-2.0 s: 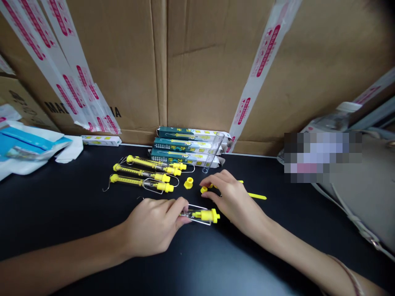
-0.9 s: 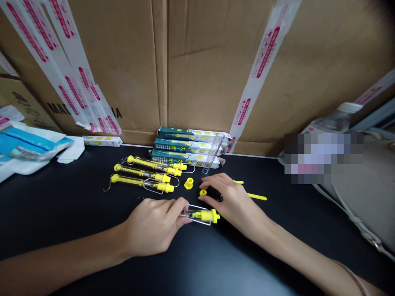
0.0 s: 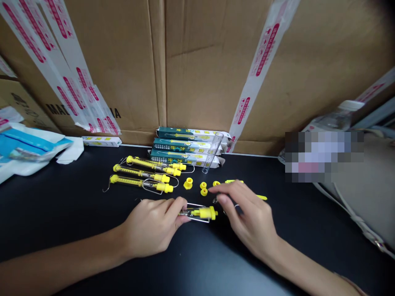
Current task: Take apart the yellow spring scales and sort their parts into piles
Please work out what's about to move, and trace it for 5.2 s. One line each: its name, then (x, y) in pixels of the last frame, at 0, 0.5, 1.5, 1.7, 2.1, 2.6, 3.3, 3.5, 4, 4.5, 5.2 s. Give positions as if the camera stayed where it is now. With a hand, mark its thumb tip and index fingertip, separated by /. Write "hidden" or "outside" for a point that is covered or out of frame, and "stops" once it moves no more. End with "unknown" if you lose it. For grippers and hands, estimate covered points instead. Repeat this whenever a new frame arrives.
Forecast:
yellow spring scale: (188, 212) (190, 212) (190, 209) (191, 211) (188, 205) (187, 204) (187, 203) (189, 207) (186, 209) (185, 226) (189, 227)
U-shaped wire handle: (196, 213) (196, 211) (205, 213) (208, 215) (211, 212) (216, 207) (217, 207) (223, 206) (215, 229) (207, 240) (204, 234)
yellow flanged cap: (207, 213) (208, 212) (216, 203) (217, 206) (211, 199) (209, 199) (210, 198) (211, 208) (206, 223) (194, 233) (195, 228)
left hand: (186, 215)/(185, 213) (188, 216)/(191, 201) (179, 210)/(190, 202) (179, 211)/(189, 203) (184, 208)/(189, 194) (189, 211)/(184, 201) (189, 210)/(182, 202) (183, 208)/(186, 201) (176, 211)/(191, 206) (208, 253)/(189, 224) (208, 254)/(183, 224)
right hand: (217, 198)/(210, 196) (208, 218)/(209, 209) (211, 218)/(211, 193) (207, 220)/(209, 195) (208, 211)/(213, 217) (219, 213)/(212, 217) (220, 214)/(219, 217) (229, 205)/(225, 192) (218, 217)/(209, 220) (207, 234)/(198, 230) (210, 225)/(200, 226)

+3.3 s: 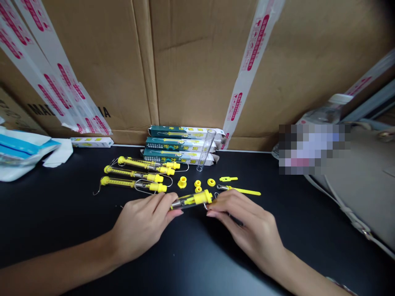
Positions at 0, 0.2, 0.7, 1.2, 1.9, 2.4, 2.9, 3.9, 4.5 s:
yellow spring scale: (179, 203) (180, 207) (178, 209) (176, 227) (181, 227) (181, 225) (184, 228) (195, 240) (189, 232)
U-shaped wire handle: (209, 206) (214, 204) (207, 228) (199, 240) (196, 234) (196, 230) (198, 229) (208, 243) (204, 236)
yellow flanged cap: (202, 197) (203, 207) (198, 222) (186, 233) (187, 228) (186, 226) (190, 228) (200, 241) (195, 233)
left hand: (180, 211)/(175, 202) (175, 209)/(178, 201) (168, 211)/(184, 205) (199, 253)/(181, 225) (200, 254)/(175, 224) (199, 251)/(173, 226) (195, 243)/(178, 224) (208, 261)/(182, 241) (202, 245)/(182, 232)
right hand: (212, 213)/(210, 216) (220, 204)/(216, 191) (210, 216)/(201, 219) (199, 234)/(189, 230) (202, 224)/(193, 226) (196, 217)/(192, 228) (198, 212)/(203, 230) (194, 210)/(216, 238) (196, 213)/(212, 238)

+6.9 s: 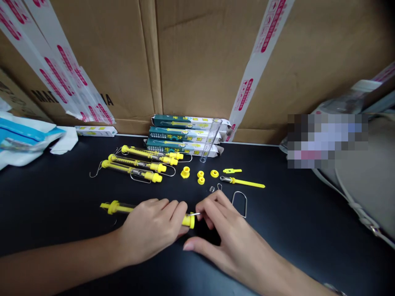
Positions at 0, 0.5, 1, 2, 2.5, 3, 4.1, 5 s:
yellow spring scale: (185, 220) (135, 215) (130, 223) (131, 216) (132, 210) (130, 208) (156, 205) (186, 196)
U-shaped wire handle: (198, 215) (197, 224) (198, 226) (206, 198) (238, 167) (240, 200) (242, 200) hidden
yellow flanged cap: (189, 220) (194, 223) (194, 222) (191, 218) (188, 217) (186, 214) (188, 209) (214, 193)
left hand: (187, 216)/(177, 222) (186, 219)/(179, 225) (185, 219)/(179, 223) (177, 209)/(176, 219) (180, 213)/(175, 220) (177, 213)/(177, 217) (185, 206)/(191, 188) (172, 201)/(180, 189)
right hand: (186, 240)/(199, 228) (189, 229)/(206, 243) (190, 227)/(218, 245) (199, 208)/(217, 219) (242, 175)/(230, 177) (264, 202)/(245, 203) (189, 222)/(187, 204) (214, 198)/(214, 189)

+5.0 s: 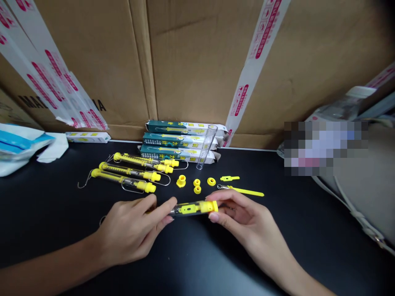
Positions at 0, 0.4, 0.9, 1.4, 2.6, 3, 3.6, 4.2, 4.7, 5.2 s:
yellow spring scale: (179, 210) (177, 210) (175, 211) (174, 211) (173, 212) (173, 212) (172, 234) (170, 234) (167, 227) (167, 226)
yellow flanged cap: (209, 206) (211, 208) (219, 212) (227, 209) (225, 210) (232, 199) (190, 197) (173, 195) stops
clear plastic tube: (182, 210) (180, 210) (179, 211) (178, 210) (178, 211) (177, 212) (179, 237) (175, 237) (172, 227) (173, 228)
left hand: (164, 215)/(173, 201) (165, 215)/(167, 208) (167, 213)/(165, 211) (167, 213)/(164, 212) (169, 213)/(164, 213) (170, 213)/(164, 213) (177, 240)/(161, 230) (177, 237)/(159, 231) (175, 227)/(167, 208) (176, 225)/(174, 200)
right hand: (209, 213)/(209, 203) (208, 214)/(214, 210) (208, 216)/(213, 207) (217, 210)/(212, 210) (220, 210)/(210, 209) (222, 203)/(218, 195) (187, 201)/(184, 195) (175, 195)/(180, 194) (213, 196)/(210, 188) (194, 186)/(186, 173)

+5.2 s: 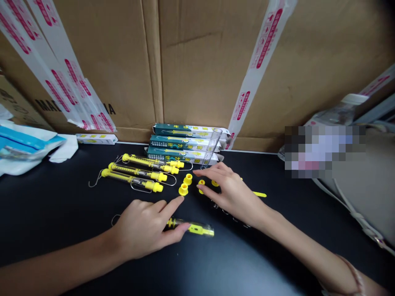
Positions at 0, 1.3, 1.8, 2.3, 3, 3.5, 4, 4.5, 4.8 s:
yellow spring scale: (176, 223) (185, 252) (186, 243) (188, 223) (181, 216) (186, 208) (173, 167) (162, 189) (149, 228)
clear plastic tube: (182, 224) (193, 259) (192, 247) (195, 225) (190, 217) (196, 207) (171, 154) (157, 184) (147, 229)
yellow spring scale: (150, 164) (148, 164) (139, 163) (143, 163) stops
left hand: (185, 221)/(181, 198) (188, 245)/(180, 225) (190, 245)/(180, 228) (184, 226)/(179, 216) (179, 218)/(181, 206) (181, 213)/(186, 200) (180, 179)/(190, 187) (191, 206)/(191, 199) (195, 236)/(193, 221)
right hand: (200, 185)/(192, 173) (151, 192)/(162, 162) (148, 193)/(153, 162) (217, 179)/(203, 174) (217, 245)/(209, 211) (218, 217)/(220, 196) (185, 241)/(187, 216) (196, 228)/(195, 236) (202, 225)/(197, 216)

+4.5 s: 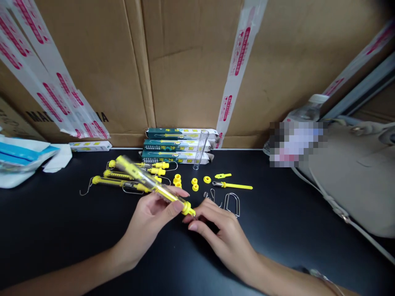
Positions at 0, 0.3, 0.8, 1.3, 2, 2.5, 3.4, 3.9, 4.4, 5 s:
yellow spring scale: (157, 188) (147, 224) (147, 224) (164, 217) (161, 222) (162, 226) (181, 214) (186, 210) (193, 214) (182, 246)
clear plastic tube: (152, 184) (146, 225) (148, 223) (164, 217) (161, 221) (159, 226) (170, 213) (152, 200) (145, 143) (183, 145)
left hand: (183, 201)/(183, 195) (188, 227)/(186, 214) (184, 251)/(189, 212) (152, 215)/(168, 193) (187, 225)/(183, 216) (189, 229)/(185, 216) (172, 217)/(178, 206) (153, 209)/(156, 205) (149, 134)/(154, 137) (189, 144)/(183, 139)
right hand: (189, 220)/(189, 228) (194, 217)/(190, 210) (197, 222)/(191, 214) (203, 216)/(197, 209) (192, 230)/(190, 217) (193, 224)/(193, 225) (204, 216)/(195, 218) (210, 207)/(203, 216) (210, 209)/(204, 224) (203, 226)/(196, 243)

